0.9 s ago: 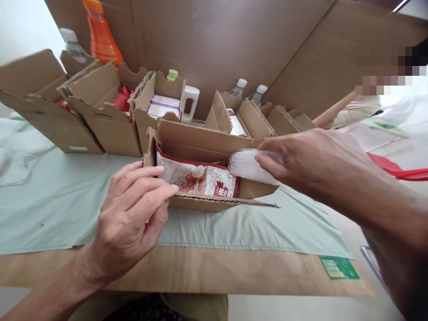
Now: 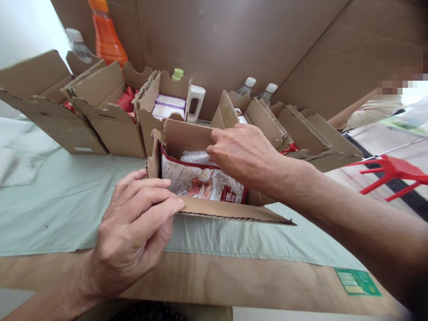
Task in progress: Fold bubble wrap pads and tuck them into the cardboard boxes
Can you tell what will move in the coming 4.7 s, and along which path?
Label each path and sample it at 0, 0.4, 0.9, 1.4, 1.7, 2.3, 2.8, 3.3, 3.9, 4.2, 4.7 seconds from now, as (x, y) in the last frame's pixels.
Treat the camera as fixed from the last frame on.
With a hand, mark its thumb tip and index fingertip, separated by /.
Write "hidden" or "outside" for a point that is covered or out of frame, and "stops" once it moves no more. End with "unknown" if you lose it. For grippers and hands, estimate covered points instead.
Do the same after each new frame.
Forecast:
bubble wrap pad: (197, 158) (196, 153) (196, 158) (222, 133) stops
cardboard box with white and maroon pouch: (211, 178) (210, 176) (209, 175) (210, 177) (209, 195) (244, 239) (232, 203) (233, 193) (220, 169) (212, 167) (212, 152)
left hand: (165, 208)/(183, 207) (168, 209)/(185, 209) (169, 206)/(189, 205) (163, 207)/(150, 168) (162, 246)/(157, 215) (169, 270)/(151, 222) (179, 193)/(175, 154) (196, 212)/(186, 176) (196, 215)/(187, 167) (188, 213)/(179, 172) (183, 190)/(181, 163)
right hand: (218, 152)/(219, 160) (216, 148)/(211, 151) (227, 161)/(213, 164) (267, 207)/(267, 187) (236, 239)/(238, 217) (259, 279)/(269, 248) (217, 283)/(247, 255) (235, 236)/(237, 222) (218, 212)/(226, 207) (217, 212)/(220, 209) (219, 191)/(219, 183)

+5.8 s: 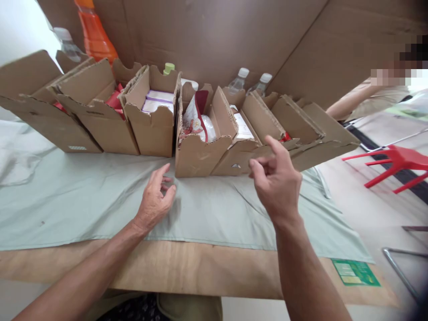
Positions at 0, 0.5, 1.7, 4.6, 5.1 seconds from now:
cardboard box with white and maroon pouch: (202, 136) (209, 135) (208, 101) stops
left hand: (172, 186)/(170, 164) (183, 165)/(186, 141) (191, 189)/(195, 177) outside outside
right hand: (253, 164)/(257, 147) (234, 181)/(234, 167) (223, 184)/(220, 178) (219, 210)/(225, 197) (220, 289)/(197, 235)

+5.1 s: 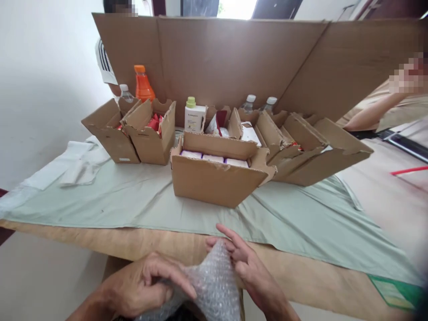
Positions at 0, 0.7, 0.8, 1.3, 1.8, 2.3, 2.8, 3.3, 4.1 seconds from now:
bubble wrap sheet: (207, 285) (205, 224) (202, 224) (197, 224) (200, 228) (204, 225) (205, 232) (202, 258) (221, 158)
left hand: (175, 292)/(199, 299) (184, 231)/(188, 209) (199, 246)/(204, 219) (164, 242)/(167, 213) (175, 246)/(180, 222) (173, 231)/(179, 218) (172, 223)/(172, 213) (164, 236)/(176, 241) (185, 151)/(185, 153)
right hand: (238, 260)/(218, 228) (241, 231)/(247, 210) (222, 234)/(220, 212) (233, 245)/(239, 219) (229, 246)/(228, 225) (233, 237)/(227, 226) (237, 233)/(242, 222) (244, 258)/(234, 247) unknown

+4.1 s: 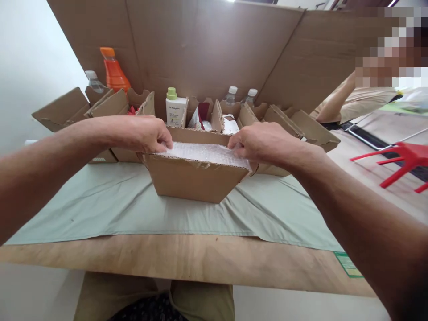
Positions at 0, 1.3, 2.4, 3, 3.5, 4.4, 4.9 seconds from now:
cardboard box with white and purple packs: (197, 168) (141, 178) (129, 180) (137, 170) (145, 160) (158, 121) (158, 121)
bubble wrap sheet: (202, 153) (168, 114) stops
left hand: (162, 147)/(163, 150) (110, 204)/(87, 168) (146, 249)/(99, 221) (162, 247)/(134, 219) (165, 232)/(146, 202) (172, 195)/(173, 181) (173, 194)/(174, 177)

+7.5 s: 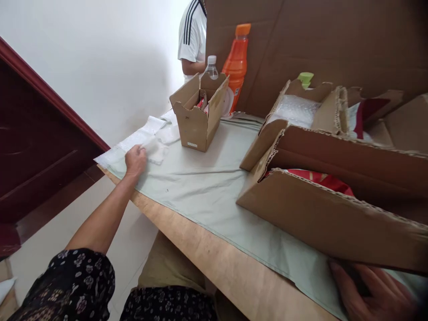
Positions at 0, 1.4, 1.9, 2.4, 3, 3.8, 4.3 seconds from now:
bubble wrap pad: (152, 150) (284, 278) (299, 292) (280, 276) (282, 278) (215, 269) (218, 251)
left hand: (147, 149)/(146, 149) (277, 297)/(287, 270) (257, 274)/(267, 254) (227, 259)/(235, 231) (229, 240)/(233, 226) (214, 200)/(225, 193) (201, 310)/(219, 257)
right hand: (332, 264)/(335, 266) (313, 288)/(305, 261) (367, 313)/(372, 288) outside/(373, 316) outside/(375, 319) outside/(239, 289) outside/(229, 287)

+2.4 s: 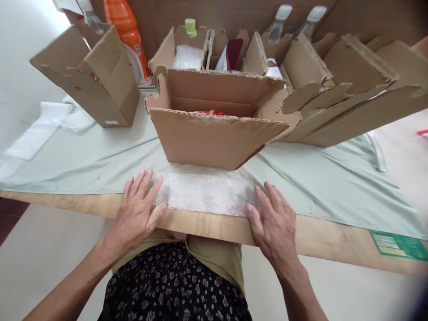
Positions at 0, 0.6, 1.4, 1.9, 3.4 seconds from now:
bubble wrap pad: (204, 192) (206, 193) (156, 213) (149, 198) (155, 190)
left hand: (165, 201)/(166, 178) (163, 187)/(166, 176) (139, 161)/(150, 152) (135, 240)/(151, 201) (144, 206)/(148, 198)
right hand: (246, 203)/(249, 185) (251, 199)/(251, 186) (182, 240)/(175, 214) (170, 231)/(166, 217) (167, 211)/(163, 203)

